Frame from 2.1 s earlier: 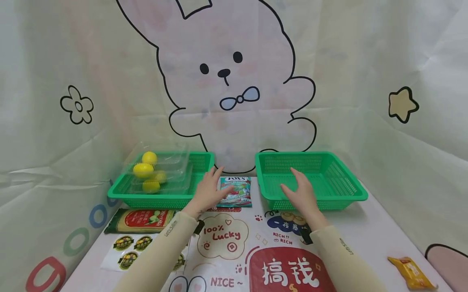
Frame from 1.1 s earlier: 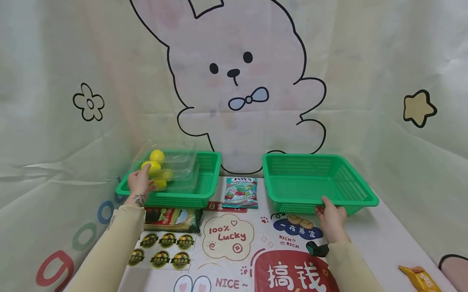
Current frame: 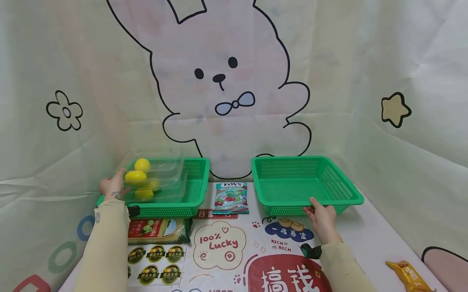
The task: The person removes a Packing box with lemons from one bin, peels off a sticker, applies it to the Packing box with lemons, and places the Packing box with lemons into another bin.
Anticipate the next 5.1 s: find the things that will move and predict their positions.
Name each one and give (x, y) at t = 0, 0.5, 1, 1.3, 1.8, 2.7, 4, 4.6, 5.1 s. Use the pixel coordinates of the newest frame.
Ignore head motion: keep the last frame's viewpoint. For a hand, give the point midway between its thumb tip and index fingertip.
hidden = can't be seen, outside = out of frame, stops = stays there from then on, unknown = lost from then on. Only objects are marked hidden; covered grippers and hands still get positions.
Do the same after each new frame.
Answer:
clear plastic box of lemons: (153, 165) (152, 167) (159, 161) (175, 162) (215, 186) (238, 229) (236, 239) (237, 233) (240, 228)
left hand: (115, 175) (116, 178) (123, 169) (142, 166) (178, 190) (201, 231) (206, 239) (209, 230) (212, 225)
right hand: (321, 200) (321, 199) (322, 199) (322, 199) (322, 199) (285, 210) (275, 228) (274, 223) (275, 218)

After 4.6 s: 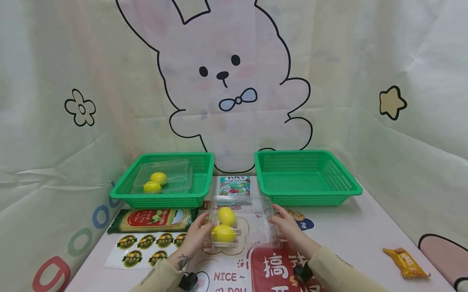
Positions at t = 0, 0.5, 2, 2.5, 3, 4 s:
white sheet of stickers: (145, 250) (145, 250) (156, 251) (152, 251) (148, 246) (220, 247)
round black and gold sticker: (127, 241) (127, 241) hidden (126, 242) (123, 231) hidden
left hand: (214, 219) (216, 214) (144, 234) (129, 248) (123, 239) (228, 233)
right hand: (276, 213) (276, 208) (289, 207) (288, 208) (291, 206) (223, 229)

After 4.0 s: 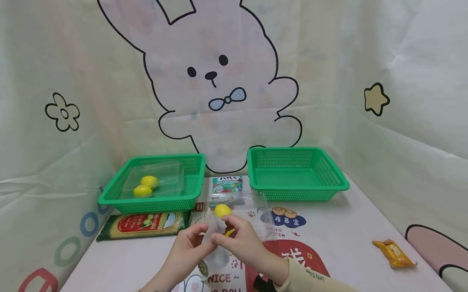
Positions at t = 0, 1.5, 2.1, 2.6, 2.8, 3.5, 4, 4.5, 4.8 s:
white sheet of stickers: (210, 249) (150, 256) stops
round black and gold sticker: hidden (248, 216) (241, 217) (236, 222) (231, 218) (233, 213) (236, 203) (235, 205) (236, 207)
left hand: (221, 234) (122, 238) (223, 230) (232, 224) (228, 219) (227, 216) (235, 223) (245, 224) (245, 225)
right hand: (215, 230) (250, 217) (245, 221) (235, 228) (236, 223) (245, 215) stops

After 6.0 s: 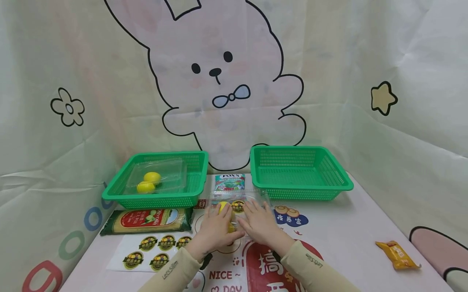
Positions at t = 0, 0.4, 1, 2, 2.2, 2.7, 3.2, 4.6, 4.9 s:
clear plastic box of lemons: (240, 214) (240, 214) (240, 214) (239, 215) (238, 215) (235, 216) (237, 206) (242, 182) (239, 180)
round black and gold sticker: (238, 206) (238, 206) (238, 206) (239, 206) (237, 207) (234, 205) (237, 194) (241, 170) (238, 168)
left hand: (242, 220) (244, 223) (205, 205) (209, 217) (206, 218) (203, 218) (206, 209) (228, 189) (223, 186)
right hand: (243, 213) (242, 217) (274, 200) (273, 211) (272, 211) (270, 211) (273, 200) (267, 193) (269, 191)

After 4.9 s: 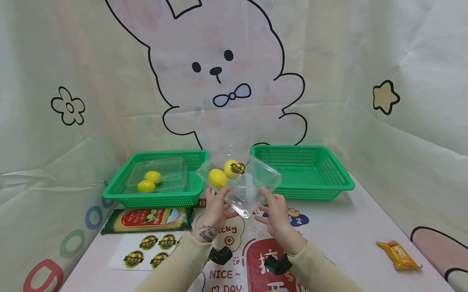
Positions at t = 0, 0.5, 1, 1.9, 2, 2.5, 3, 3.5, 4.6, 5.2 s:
clear plastic box of lemons: (240, 179) (245, 189) (250, 187) (271, 174) (273, 172) (279, 161) (280, 162) (279, 163) (281, 168) (282, 169)
round black and gold sticker: (238, 168) (243, 176) (250, 175) (271, 161) (273, 159) (279, 149) (280, 150) (278, 154) (283, 162) (283, 163)
left hand: (224, 186) (224, 186) (230, 182) (238, 177) (242, 177) (253, 179) stops
right hand: (270, 191) (284, 180) (278, 188) (298, 175) (300, 172) (306, 161) (303, 160) (303, 162) (305, 168) (295, 167)

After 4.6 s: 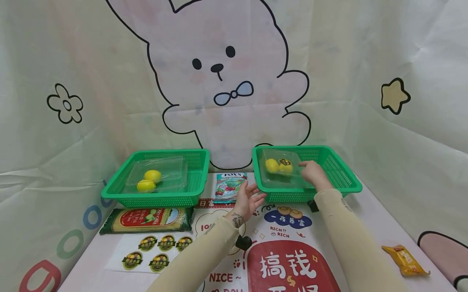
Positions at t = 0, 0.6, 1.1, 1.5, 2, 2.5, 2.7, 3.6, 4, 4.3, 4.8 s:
left hand: (256, 183) (256, 183) (234, 194) (183, 190) (144, 167) (135, 162) (129, 163) (140, 176) (140, 186) stops
right hand: (309, 169) (298, 167) (277, 183) (285, 199) (299, 192) stops

